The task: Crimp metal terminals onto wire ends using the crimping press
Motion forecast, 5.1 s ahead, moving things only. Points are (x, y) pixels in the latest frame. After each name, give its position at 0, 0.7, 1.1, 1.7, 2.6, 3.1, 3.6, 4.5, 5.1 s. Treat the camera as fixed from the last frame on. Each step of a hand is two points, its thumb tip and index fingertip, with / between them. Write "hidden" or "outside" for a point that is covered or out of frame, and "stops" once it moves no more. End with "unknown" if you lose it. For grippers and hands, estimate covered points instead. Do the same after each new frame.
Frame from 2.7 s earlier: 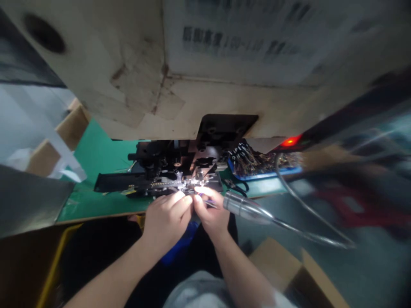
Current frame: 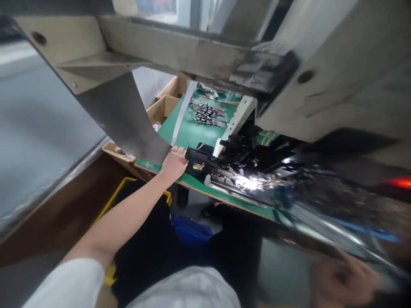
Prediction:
short black cable with colored wire ends: hidden (186, 190) (204, 198) (232, 200) (253, 197) stops
left hand: (187, 159)/(188, 158) (181, 190)/(184, 189) (201, 197)/(206, 199) (237, 202)/(236, 206) (248, 198)/(253, 198) (248, 199)/(252, 199) stops

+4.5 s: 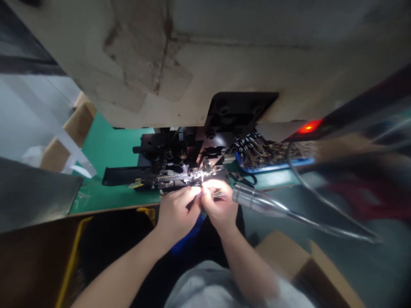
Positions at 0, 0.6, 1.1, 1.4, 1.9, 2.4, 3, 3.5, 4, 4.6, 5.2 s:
left hand: (198, 195)/(202, 195) (199, 195)/(203, 195) (198, 193)/(202, 191) (197, 193)/(202, 192) (199, 194)/(205, 194) (199, 192)/(205, 188) (198, 192)/(205, 187) (196, 193)/(202, 192) (198, 195)/(200, 202) (197, 193)/(201, 195) (197, 193)/(200, 198)

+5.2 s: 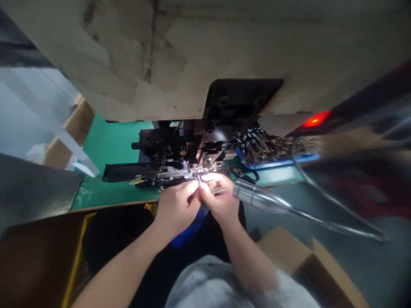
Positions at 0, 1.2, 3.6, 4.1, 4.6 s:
short black cable with colored wire ends: (200, 184) (210, 195) hidden hidden hidden
left hand: (198, 190)/(200, 195) (204, 195)/(209, 192) unknown
right hand: (201, 183)/(201, 178) (206, 199)/(205, 192) unknown

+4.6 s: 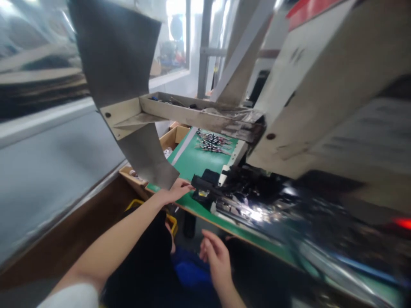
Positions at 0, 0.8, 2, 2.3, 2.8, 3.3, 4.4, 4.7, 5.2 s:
short black cable with colored wire ends: hidden (256, 236) (260, 230) (261, 229) (260, 226) (256, 232) (262, 233) (260, 229) (260, 226)
left hand: (195, 186)/(194, 190) (252, 237)/(253, 246) (255, 231)/(255, 236) (256, 231)/(258, 233) (255, 228)/(259, 228) (253, 234)/(255, 242) (257, 233)/(261, 236) (256, 232)/(260, 233) (255, 228)/(259, 227)

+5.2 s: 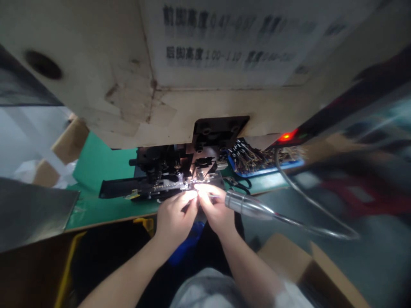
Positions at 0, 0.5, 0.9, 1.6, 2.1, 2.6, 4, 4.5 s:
short black cable with colored wire ends: (197, 194) (195, 195) (195, 194) (194, 198) (191, 204) (197, 195) (200, 197) (195, 196)
left hand: (193, 198)/(198, 194) (193, 199)/(200, 196) (192, 199)/(196, 195) (191, 199)/(197, 194) (194, 203)/(198, 199) (194, 200)/(197, 200) (194, 202)/(198, 197) (193, 203)/(194, 207)
right hand: (200, 192)/(196, 185) (196, 195)/(197, 187) (197, 193)/(195, 186) (196, 195)/(198, 192) (194, 203)/(190, 201) (199, 193)/(199, 190) (193, 204)/(196, 194) (198, 196)/(196, 195)

